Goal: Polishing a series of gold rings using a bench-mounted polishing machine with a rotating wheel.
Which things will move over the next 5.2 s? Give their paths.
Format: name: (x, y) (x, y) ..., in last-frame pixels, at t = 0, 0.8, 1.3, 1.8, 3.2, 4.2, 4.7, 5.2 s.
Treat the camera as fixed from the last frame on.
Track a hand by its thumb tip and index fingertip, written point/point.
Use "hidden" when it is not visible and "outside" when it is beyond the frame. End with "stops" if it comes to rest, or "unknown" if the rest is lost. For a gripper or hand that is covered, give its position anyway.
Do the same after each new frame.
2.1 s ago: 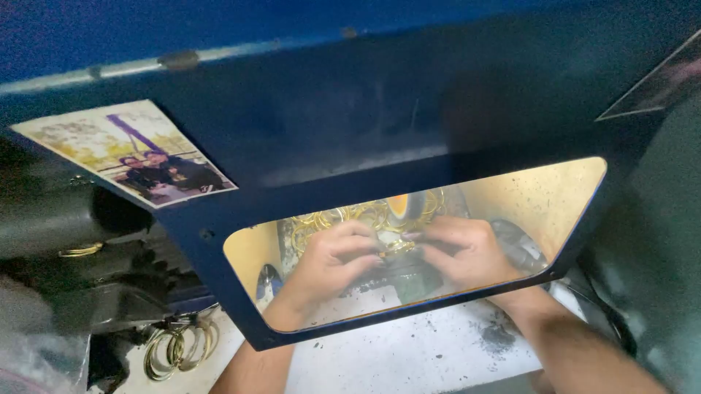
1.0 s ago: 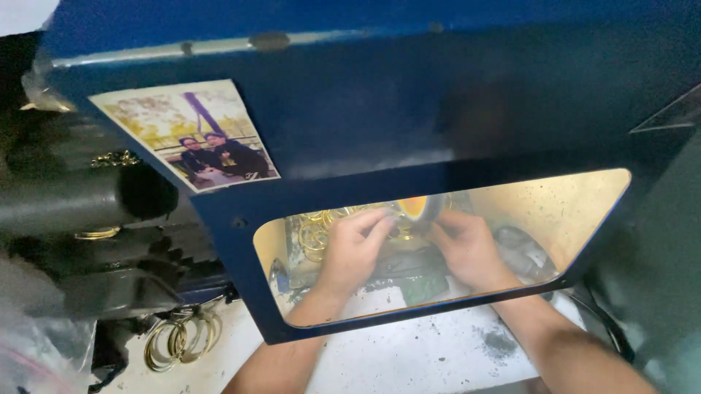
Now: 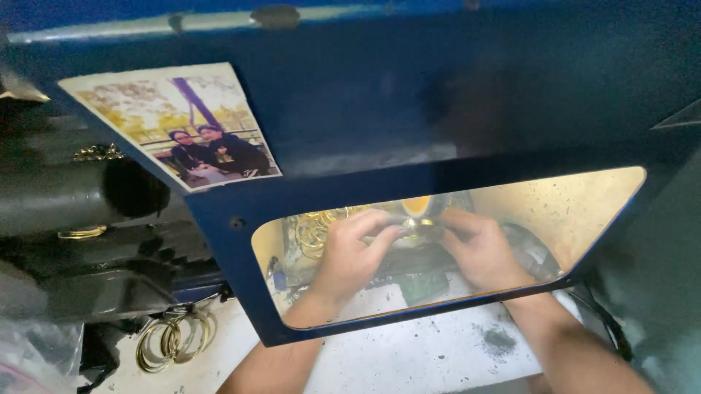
gold interlocking bangle rings: (418, 223) (410, 231) (372, 227) (376, 225) (420, 232) stops
green polishing compound block: (423, 288) (423, 288) (411, 244) (411, 239) (417, 287) stops
left hand: (404, 226)/(407, 225) (396, 229)/(397, 219) (376, 229)/(377, 219) (380, 225)/(376, 229) (408, 216)/(405, 223) (407, 222)/(404, 227) (408, 224)/(410, 232) (408, 226)/(408, 240)
right hand: (431, 230)/(419, 223) (420, 244)/(417, 235) (417, 255)/(414, 231) (423, 232)/(414, 222) (412, 247)/(411, 231) (408, 246)/(407, 237) (414, 251)/(408, 245) (416, 243)/(415, 239)

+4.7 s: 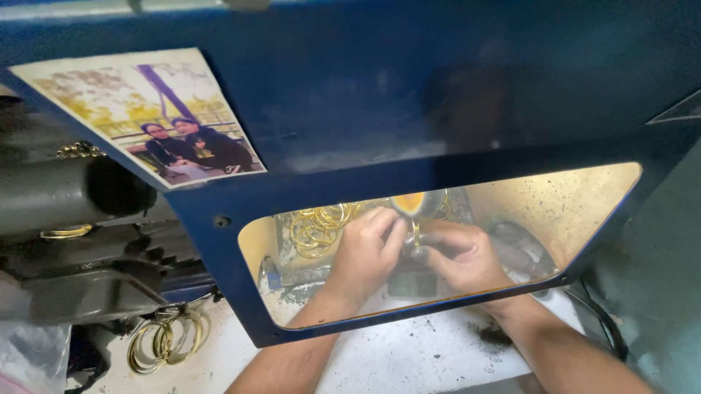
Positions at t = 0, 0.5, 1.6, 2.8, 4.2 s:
gold interlocking bangle rings: (414, 235) (416, 231) (413, 230) (414, 230) (408, 291)
left hand: (403, 219)/(405, 228) (403, 222)/(403, 236) (403, 229)/(401, 241) (399, 239)/(401, 251) (403, 305)/(414, 286)
right hand: (408, 247)/(402, 241) (411, 239)/(409, 235) (409, 236)/(407, 235) (410, 236)/(410, 238) (428, 305)/(429, 313)

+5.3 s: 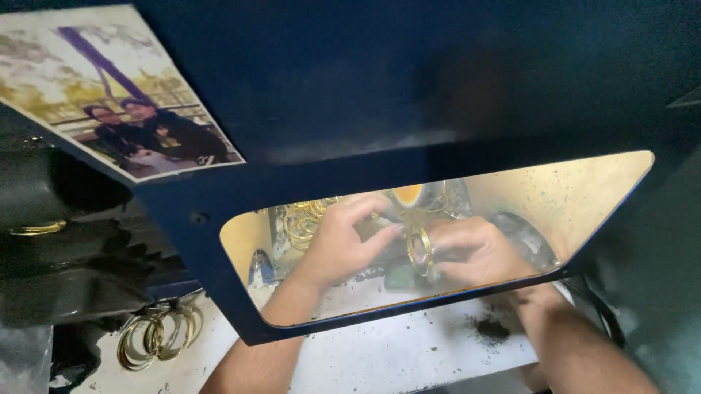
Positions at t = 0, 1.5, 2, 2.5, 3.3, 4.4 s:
gold interlocking bangle rings: (418, 246) (413, 233) (409, 225) (407, 225) (414, 228) (412, 232)
left hand: (400, 228)/(399, 220) (412, 219)/(392, 218) (403, 212)/(386, 208) (400, 217)/(383, 217) (404, 218)/(384, 225) (404, 220)/(395, 217)
right hand: (426, 272)/(420, 265) (400, 259)/(400, 237) (408, 233)/(408, 228) (405, 229)/(406, 223) (408, 240)/(405, 234) (412, 249)/(408, 242)

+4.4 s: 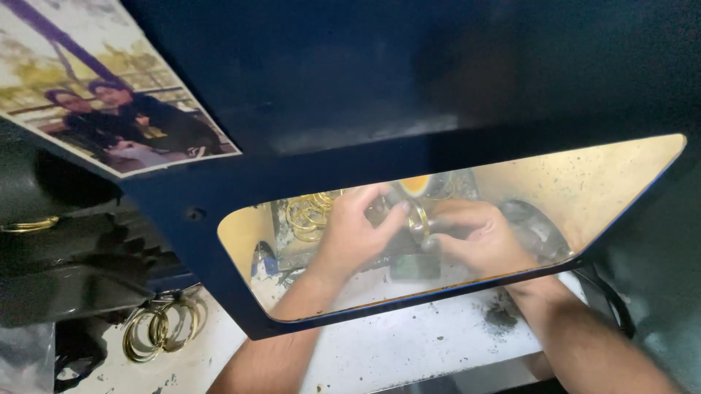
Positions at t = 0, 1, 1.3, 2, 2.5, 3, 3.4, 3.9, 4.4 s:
gold interlocking bangle rings: (418, 221) (421, 216) (420, 216) (420, 217) (420, 278) (416, 280) (415, 280) (417, 280) (415, 223)
left hand: (409, 209)/(401, 206) (408, 210)/(396, 205) (409, 210)/(398, 205) (414, 212)/(398, 214) (412, 288)/(414, 278) (414, 291)/(417, 277) (414, 292)/(413, 276) (426, 293)/(427, 282) (408, 237)/(407, 228)
right hand: (419, 238)/(414, 232) (416, 233)/(415, 226) (419, 222)/(415, 221) (419, 222)/(417, 224) (444, 296)/(451, 298) (435, 294)/(449, 292) (434, 297)/(439, 299) (428, 294)/(409, 293) (438, 230)/(420, 220)

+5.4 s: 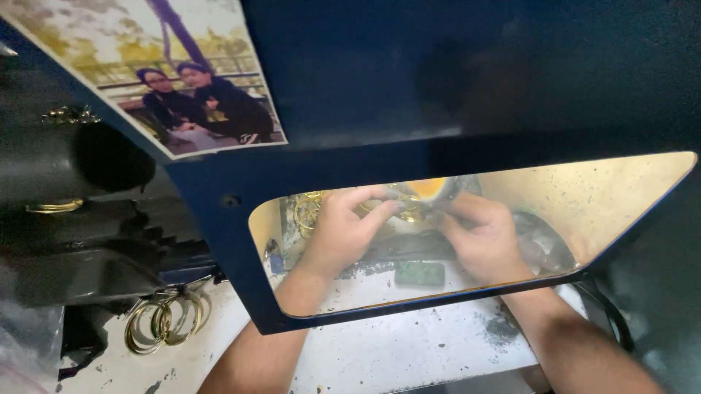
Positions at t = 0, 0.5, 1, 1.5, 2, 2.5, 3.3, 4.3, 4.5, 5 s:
gold interlocking bangle rings: (418, 207) (423, 215) (420, 205) (422, 221) (423, 217) (430, 217) (431, 215) (421, 213) (412, 226) (415, 207)
left hand: (403, 204)/(403, 196) (408, 218)/(409, 214) (402, 201)/(402, 194) (406, 223)/(412, 208) (414, 212)/(400, 189) (415, 213)/(403, 198) (416, 215)/(401, 210) (413, 211)/(395, 206) (407, 218)/(405, 195) (398, 200)/(405, 197)
right hand: (432, 215)/(424, 207) (444, 220)/(434, 215) (439, 214)/(426, 204) (436, 235)/(431, 229) (424, 225)/(409, 227) (431, 215)/(417, 227) (430, 216)/(423, 234) (418, 218)/(417, 228) (419, 244)/(409, 240) (429, 210)/(419, 220)

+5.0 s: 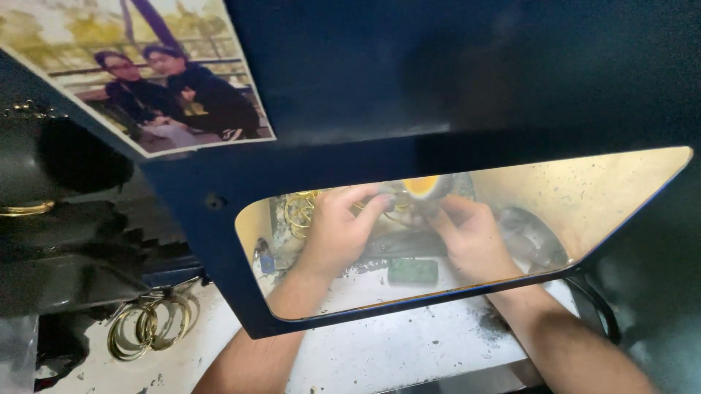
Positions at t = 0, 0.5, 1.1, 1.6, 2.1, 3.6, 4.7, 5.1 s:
gold interlocking bangle rings: (410, 204) (415, 206) (405, 215) (408, 212) (409, 212) (400, 218) (417, 216) (412, 221)
left hand: (392, 197)/(400, 194) (399, 208)/(404, 201) (388, 207)/(397, 198) (407, 216)/(406, 206) (402, 216)/(401, 211) (385, 215)/(396, 219) (416, 233)/(415, 215) (408, 220)/(410, 208)
right hand: (424, 207)/(413, 217) (434, 209)/(425, 205) (408, 227)/(405, 226) (405, 224)/(412, 219) (404, 227)/(411, 224) (410, 224)/(409, 222) (407, 242)/(415, 200) (408, 244)/(415, 208)

